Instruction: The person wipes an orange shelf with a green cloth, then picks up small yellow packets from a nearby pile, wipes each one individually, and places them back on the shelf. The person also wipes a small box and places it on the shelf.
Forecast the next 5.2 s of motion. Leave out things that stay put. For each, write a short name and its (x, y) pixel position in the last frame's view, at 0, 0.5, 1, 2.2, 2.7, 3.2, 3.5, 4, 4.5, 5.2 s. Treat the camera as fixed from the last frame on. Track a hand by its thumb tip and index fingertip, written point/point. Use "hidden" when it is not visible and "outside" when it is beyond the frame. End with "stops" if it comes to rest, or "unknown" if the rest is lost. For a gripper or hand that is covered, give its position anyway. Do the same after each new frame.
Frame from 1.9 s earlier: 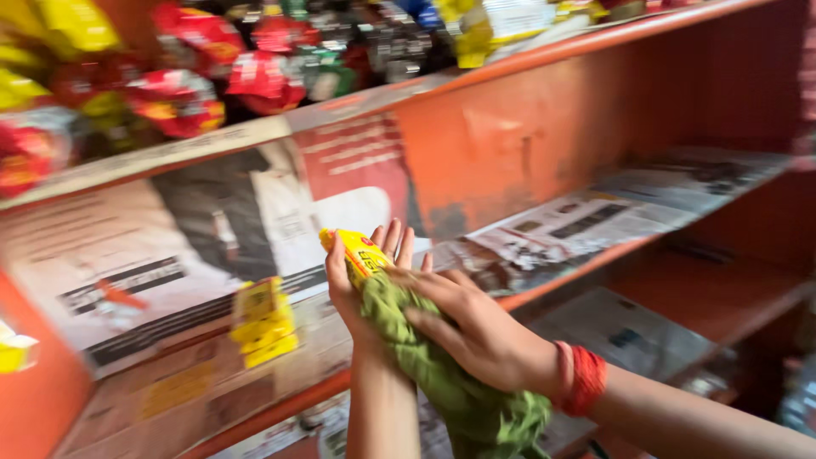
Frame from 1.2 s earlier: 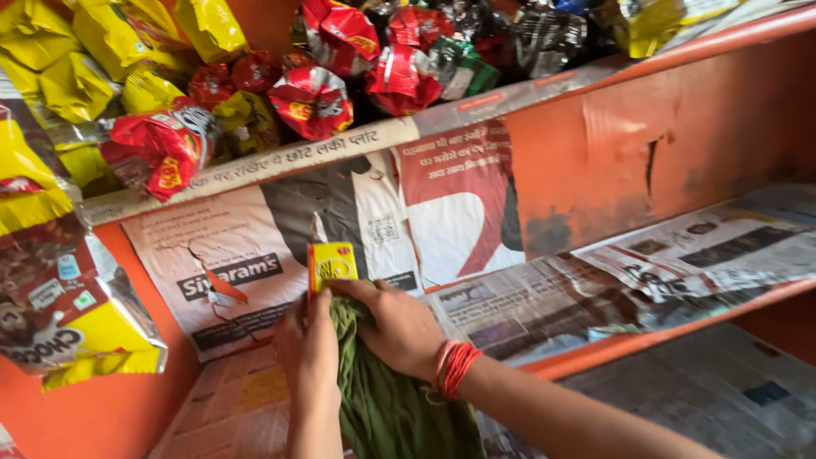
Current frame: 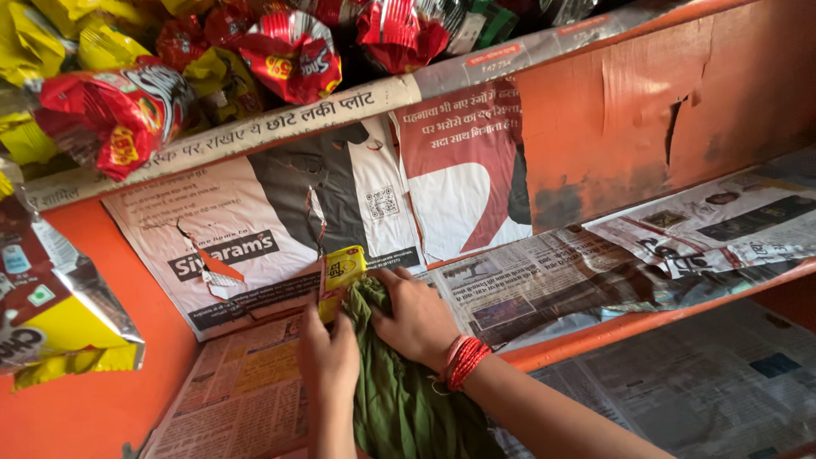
green cloth: (398, 389) (417, 414) outside outside hidden hidden hidden hidden outside outside
small yellow packet: (342, 272) (338, 269) (363, 275) stops
small yellow packet: hidden hidden hidden hidden hidden hidden hidden outside outside (640, 336)
left hand: (339, 308)/(317, 286) (343, 316)/(320, 305) (417, 349)/(373, 308) outside unknown
right hand: (373, 310)/(373, 271) (382, 319)/(368, 267) (447, 348)/(441, 292) outside unknown

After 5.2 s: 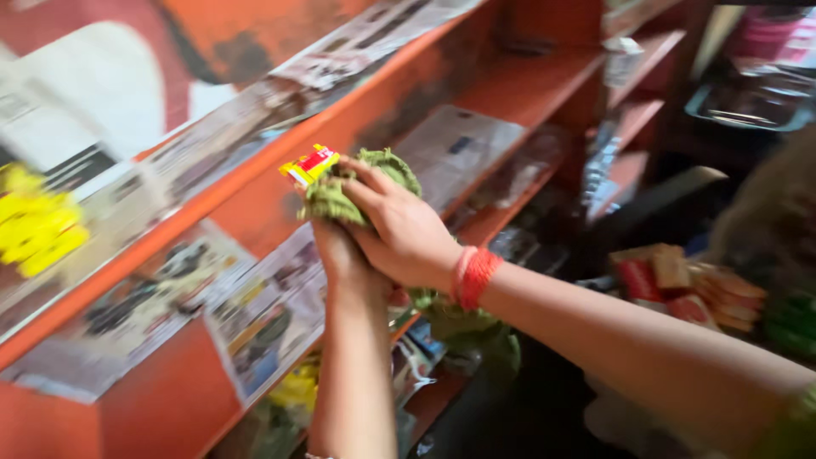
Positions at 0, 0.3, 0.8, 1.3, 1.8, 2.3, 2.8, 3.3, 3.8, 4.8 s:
green cloth: (408, 261) (299, 322) (138, 302) (102, 262) (120, 258) (151, 287) (145, 290) (145, 283) (152, 281) (614, 235)
small yellow packet: (312, 170) (161, 205) outside outside (5, 217) (39, 238) (29, 236) (18, 235) outside hidden
left hand: (294, 188)/(341, 155) (140, 246)/(191, 196) outside outside outside outside (2, 250)/(22, 232) outside/(21, 239) outside (571, 163)/(565, 155)
right hand: (349, 231)/(331, 189) (202, 250)/(166, 206) outside outside outside/(28, 176) (65, 206)/(69, 189) (45, 195)/(65, 209) (3, 193)/(38, 206) outside (587, 172)/(587, 155)

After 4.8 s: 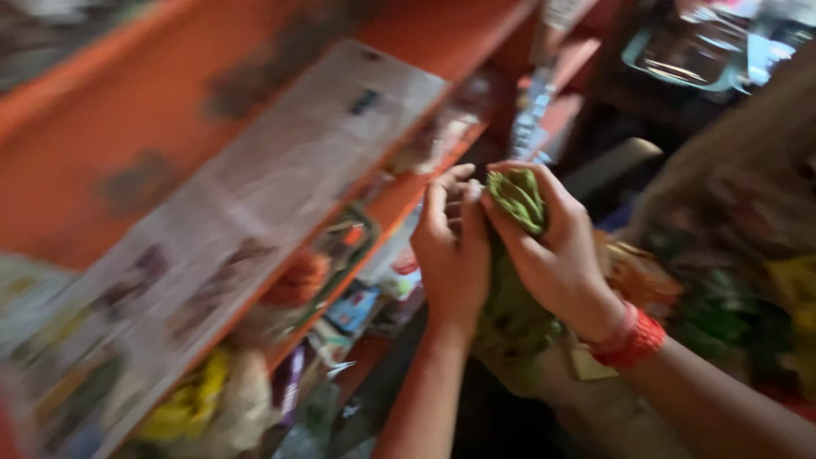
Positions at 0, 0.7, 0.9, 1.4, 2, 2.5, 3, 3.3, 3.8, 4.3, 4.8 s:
green cloth: (514, 293) (676, 281) (690, 279) (700, 266) (518, 177) (203, 454) outside outside outside outside outside
bundle of small orange boxes: (625, 265) (648, 204) (654, 197) (655, 187) (469, 164) (95, 394) outside outside outside outside outside
left hand: (472, 187)/(468, 169) (650, 213)/(621, 203) (661, 216)/(629, 200) (667, 206)/(619, 190) (451, 183)/(479, 172) (93, 420)/(132, 364) outside outside outside outside outside
right hand: (490, 203)/(494, 177) (681, 234)/(701, 192) (687, 218)/(701, 192) (697, 195)/(707, 191) (515, 144)/(513, 131) (184, 409)/(62, 419) outside outside outside outside outside

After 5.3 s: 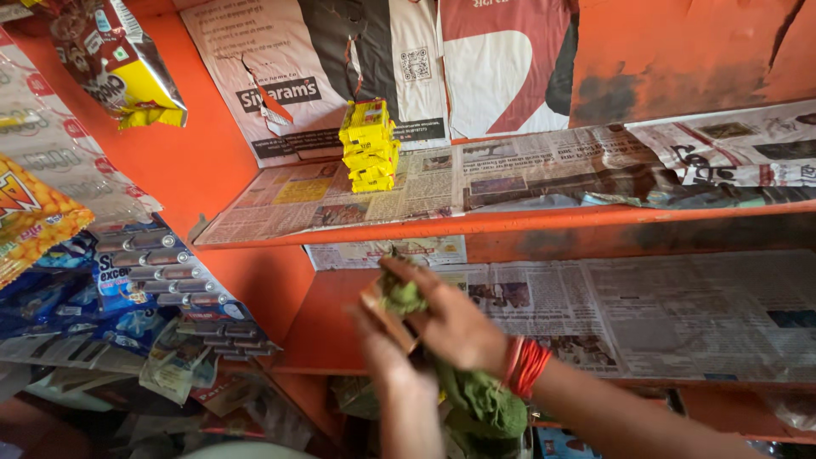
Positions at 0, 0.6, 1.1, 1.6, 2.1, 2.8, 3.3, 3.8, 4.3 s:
green cloth: (465, 382) (426, 377) (428, 387) (512, 375) (687, 345) (783, 359) (718, 324) (712, 307) (813, 295)
bundle of small orange boxes: (388, 316) (364, 323) (361, 331) (443, 304) (594, 280) (675, 285) (684, 290) (694, 297) (706, 305)
left hand: (350, 310)/(390, 275) (324, 308)/(354, 286) (320, 316)/(357, 292) (407, 284)/(434, 260) (561, 251)/(591, 238) (647, 256)/(675, 253) (611, 256)/(647, 257) (617, 253)/(654, 256) (693, 255)/(716, 250)
right hand: (417, 317)/(391, 259) (363, 283)/(348, 243) (387, 326)/(369, 268) (469, 298)/(450, 249) (652, 284)/(619, 232) (722, 279)/(712, 229) (687, 291)/(668, 248) (707, 298)/(670, 250) outside/(750, 223)

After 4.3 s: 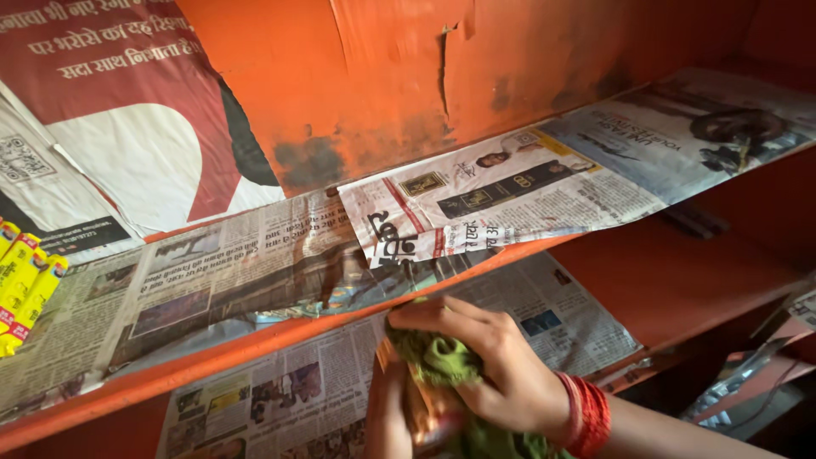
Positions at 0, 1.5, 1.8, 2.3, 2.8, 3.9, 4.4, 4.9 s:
green cloth: (459, 395) (380, 327) (369, 354) (368, 343) (362, 328) (321, 349) (312, 352) (304, 342)
bundle of small orange boxes: (414, 389) (275, 209) (251, 197) (233, 185) (251, 206) (193, 216) (192, 223) (203, 227)
left hand: (391, 340)/(423, 314) (226, 193)/(286, 167) (201, 195)/(268, 159) (232, 191)/(274, 161) (290, 214)/(237, 176) (197, 224)/(235, 200) (177, 208)/(228, 192) (182, 203)/(243, 187)
right hand: (464, 374)/(401, 320) (256, 164)/(245, 97) (278, 227)/(268, 142) (273, 202)/(259, 100) (302, 188)/(252, 74) (243, 235)/(187, 140) (218, 266)/(152, 188) (228, 234)/(204, 146)

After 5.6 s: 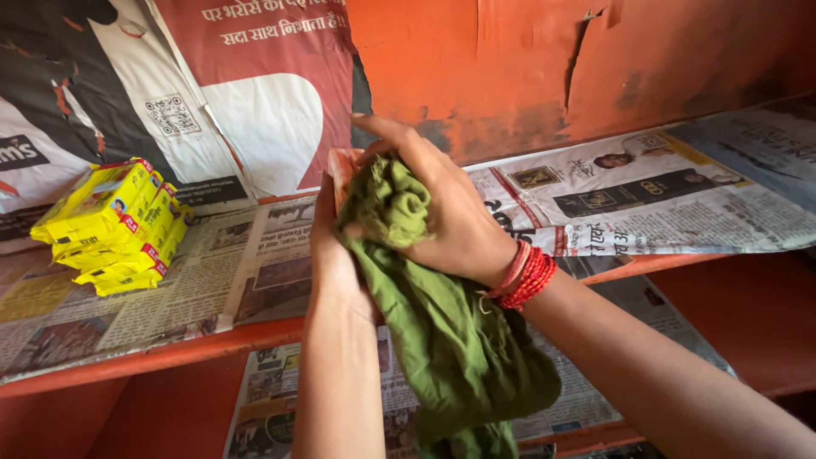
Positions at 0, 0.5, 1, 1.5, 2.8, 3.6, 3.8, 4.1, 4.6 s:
green cloth: (446, 325) (447, 315) (468, 301) (462, 337) (485, 342) (459, 362) (461, 370) (456, 356) (470, 366)
bundle of small orange boxes: (343, 176) (348, 175) (364, 196) (349, 184) (383, 191) (362, 174) (384, 170) (373, 158) (359, 189)
left hand: (326, 166)/(375, 155) (337, 170)/(382, 167) (332, 173)/(389, 158) (301, 175)/(353, 158) (350, 174)/(379, 201) (358, 175)/(366, 193) (355, 170)/(370, 206) (351, 169)/(367, 196) (313, 170)/(367, 176)
right hand: (353, 234)/(359, 117) (370, 191)/(379, 113) (400, 126)/(400, 68) (401, 209)/(382, 139) (398, 170)/(422, 94) (392, 236)/(395, 165) (412, 269)/(407, 193) (395, 248)/(394, 172) (419, 269)/(416, 198)

